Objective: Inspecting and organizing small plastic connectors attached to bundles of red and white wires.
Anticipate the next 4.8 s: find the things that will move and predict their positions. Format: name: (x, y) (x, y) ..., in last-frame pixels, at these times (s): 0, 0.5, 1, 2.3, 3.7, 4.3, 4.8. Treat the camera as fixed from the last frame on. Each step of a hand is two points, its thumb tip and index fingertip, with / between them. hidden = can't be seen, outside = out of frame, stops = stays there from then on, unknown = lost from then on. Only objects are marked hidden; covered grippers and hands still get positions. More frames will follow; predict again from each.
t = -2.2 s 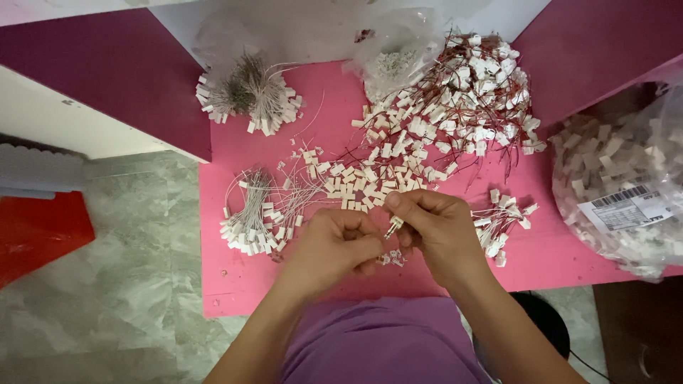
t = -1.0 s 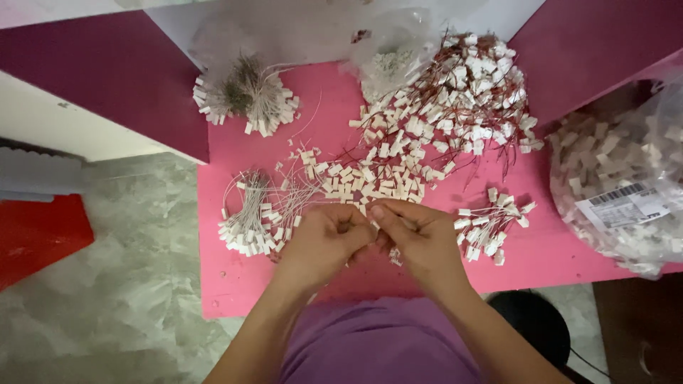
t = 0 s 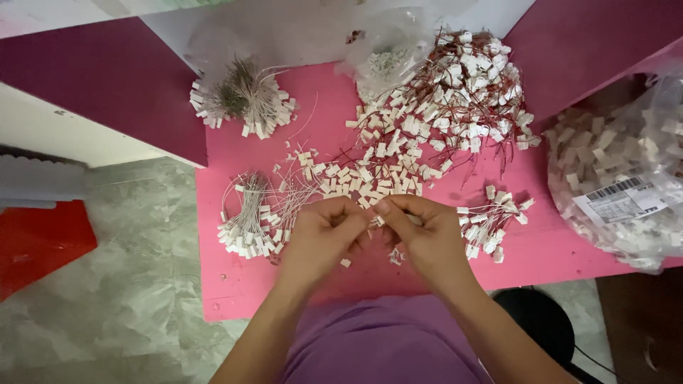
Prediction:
white connector assembly with red and white wires: (377, 222) (374, 220) (375, 217) (385, 216) (384, 220) (396, 223) (442, 227)
left hand: (365, 216)/(367, 232) (364, 222)/(362, 225) (369, 225)/(368, 226) (369, 216)/(369, 210) (378, 227)/(374, 215) (382, 221)/(382, 209) (392, 225)/(391, 216)
right hand: (384, 207)/(376, 210) (380, 206)/(372, 208) (382, 202)/(374, 202) (396, 193)/(389, 217) (387, 196)/(380, 220) (399, 201)/(391, 219) (474, 212)/(461, 218)

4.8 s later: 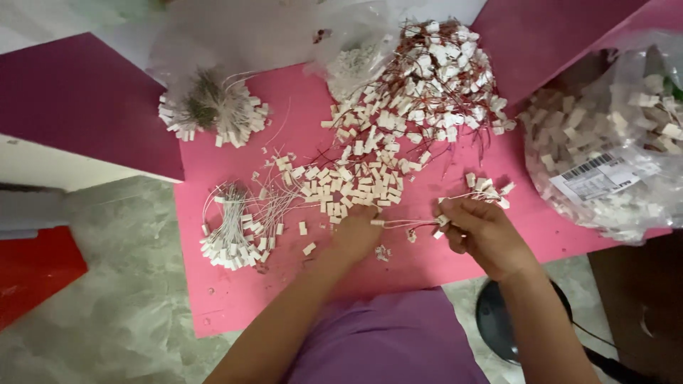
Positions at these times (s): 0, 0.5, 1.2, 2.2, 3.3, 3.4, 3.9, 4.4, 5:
white connector assembly with red and white wires: (418, 223) (398, 228) (398, 221) (474, 199) hidden hidden hidden hidden hidden
white connector with red wires: hidden hidden hidden hidden (373, 206) (374, 210) (369, 211) (357, 239) (351, 265)
left hand: (376, 224)/(375, 215) (384, 215)/(385, 208) (389, 227)/(392, 211) (322, 245)/(320, 233) (365, 198)/(369, 195) (366, 201)/(373, 204) (351, 200)/(358, 201) (341, 204)/(352, 201) (368, 230)/(377, 232)
right hand: (448, 205)/(436, 212) (401, 215)/(391, 221) (408, 208)/(411, 215) (500, 195)/(492, 198) (383, 177)/(378, 187) (378, 177)/(373, 189) (359, 218)/(358, 203) (366, 232)/(353, 246) (378, 210)/(375, 220)

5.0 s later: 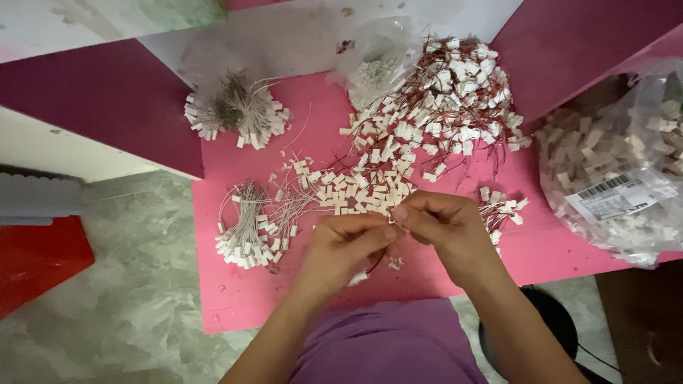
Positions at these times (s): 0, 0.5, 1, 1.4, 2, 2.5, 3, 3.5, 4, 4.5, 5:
white connector with red wires: (372, 265) (366, 260) (349, 263) (347, 268) (356, 269) (388, 248) (390, 251) (385, 259) (385, 243) (384, 239) (383, 237)
left hand: (391, 231)/(400, 233) (382, 235)/(389, 247) (369, 235)/(375, 244) (367, 239)/(375, 248) (372, 242)/(380, 250) (373, 263)/(373, 270) (379, 267)/(369, 270) (369, 264)/(359, 277) (378, 255)/(376, 263) (381, 241)/(380, 245) (377, 242)/(378, 244)
right hand: (402, 213)/(398, 223) (397, 217)/(389, 226) (406, 217)/(382, 200) (407, 225)/(391, 217) (396, 233)/(388, 229) (409, 234)/(398, 242) (410, 237)/(400, 243) (405, 248)/(393, 249) (396, 237)/(383, 241) (394, 235)/(382, 233) (396, 234)/(383, 233)

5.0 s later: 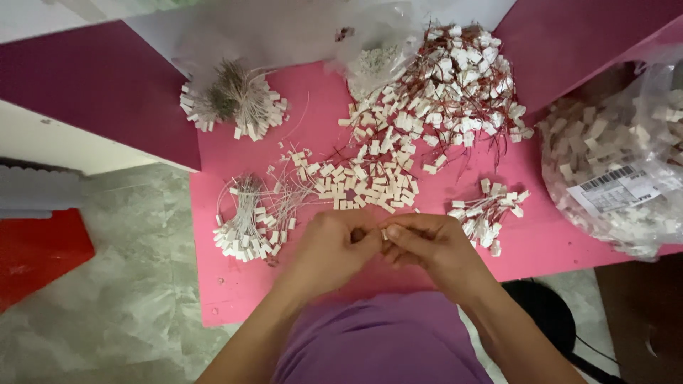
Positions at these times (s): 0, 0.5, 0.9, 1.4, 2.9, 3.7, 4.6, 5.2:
white connector with red wires: (383, 234) (438, 220) (450, 223) (381, 254) (391, 223) (386, 237) (389, 277) (374, 284)
white connector with white wires: hidden hidden hidden hidden hidden hidden (299, 232) (330, 244)
left hand: (377, 239)/(378, 241) (394, 261)/(399, 247) (365, 225)/(367, 220) (353, 222)/(354, 219) (381, 232)/(385, 214) (379, 243)/(383, 226) (297, 238)/(299, 243) (281, 227)/(297, 223)
right hand: (396, 231)/(383, 230) (476, 203)/(464, 207) (487, 209)/(479, 211) (393, 237)/(388, 242) (408, 216)/(406, 223) (397, 228)/(392, 232) (369, 234)/(365, 242) (341, 251)/(335, 252)

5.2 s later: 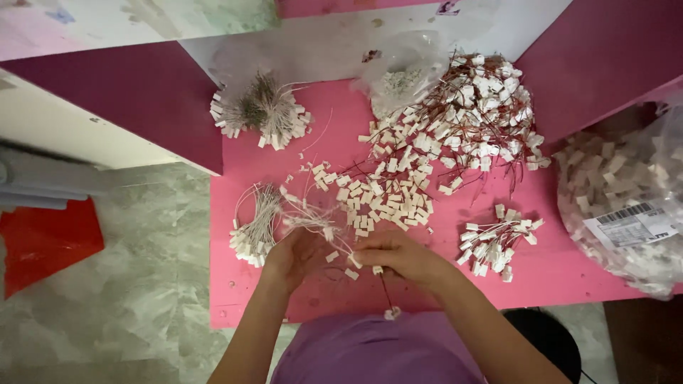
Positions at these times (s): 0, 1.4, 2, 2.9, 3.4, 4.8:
white connector with red wires: (386, 293) (418, 261) (414, 265) (406, 254) (408, 243) (403, 250)
white connector with white wires: (344, 251) (356, 280) (348, 302) (345, 313) (350, 317) (353, 310)
left hand: (297, 230)/(312, 228) (384, 229)/(395, 239) (386, 237)/(396, 245) (392, 249)/(396, 265) (392, 249)/(399, 264) (398, 249)/(401, 266)
right hand: (357, 258)/(350, 258) (413, 212)/(400, 209) (414, 217)/(405, 220) (419, 211)/(409, 217) (418, 213)/(416, 216) (404, 227)/(395, 228)

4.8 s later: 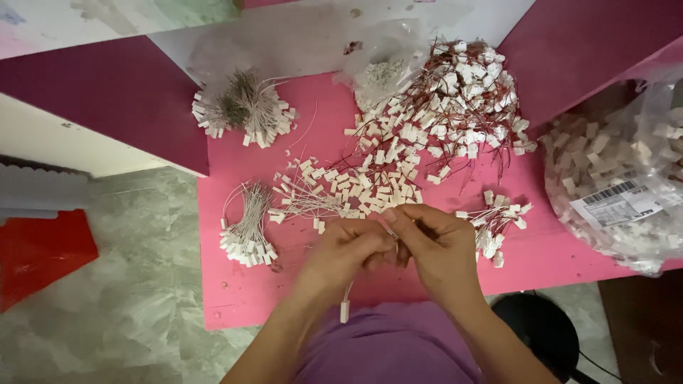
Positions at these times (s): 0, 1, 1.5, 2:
white connector with red wires: (394, 239) (471, 234) (416, 261) (433, 229)
white connector with white wires: (346, 303) (426, 246) (399, 285) hidden
left hand: (388, 239)/(392, 255) (414, 252)/(415, 252) (418, 223)/(424, 218) (422, 234)/(428, 217)
right hand: (393, 216)/(384, 217) (497, 211)/(491, 230) (425, 231)/(417, 238) (438, 217)/(431, 222)

